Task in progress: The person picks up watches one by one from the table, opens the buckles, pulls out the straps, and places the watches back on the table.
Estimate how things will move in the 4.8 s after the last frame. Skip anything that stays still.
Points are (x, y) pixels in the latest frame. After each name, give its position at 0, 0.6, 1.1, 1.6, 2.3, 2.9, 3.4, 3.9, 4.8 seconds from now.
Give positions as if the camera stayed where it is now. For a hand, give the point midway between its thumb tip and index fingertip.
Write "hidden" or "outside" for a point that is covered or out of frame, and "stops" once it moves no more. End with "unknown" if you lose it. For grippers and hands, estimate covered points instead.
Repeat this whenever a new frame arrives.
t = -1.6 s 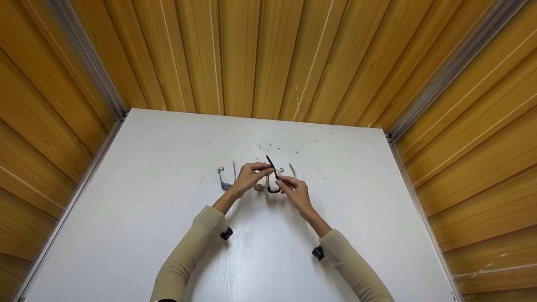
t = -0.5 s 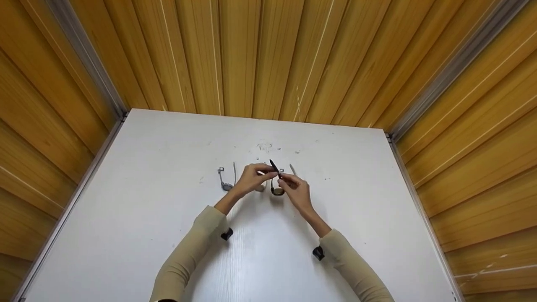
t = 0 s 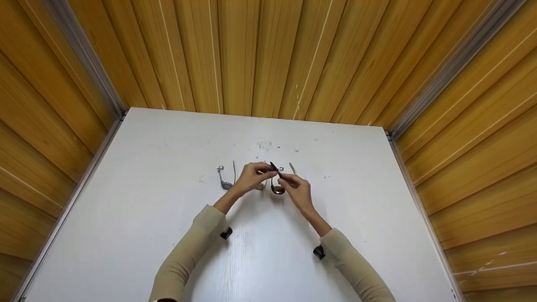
right hand: (284, 180) (284, 181) (286, 181) (285, 181) (287, 181) (289, 180) (292, 180) (296, 180) (297, 179)

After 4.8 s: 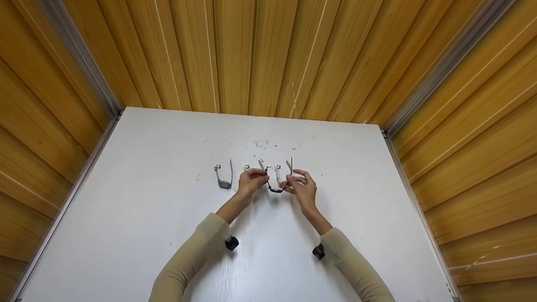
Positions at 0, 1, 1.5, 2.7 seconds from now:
black wristwatch: (276, 190) (302, 187) (315, 182) (318, 185)
left hand: (272, 178) (301, 176) (313, 170) (314, 175)
right hand: (294, 177) (319, 174) (330, 171) (331, 175)

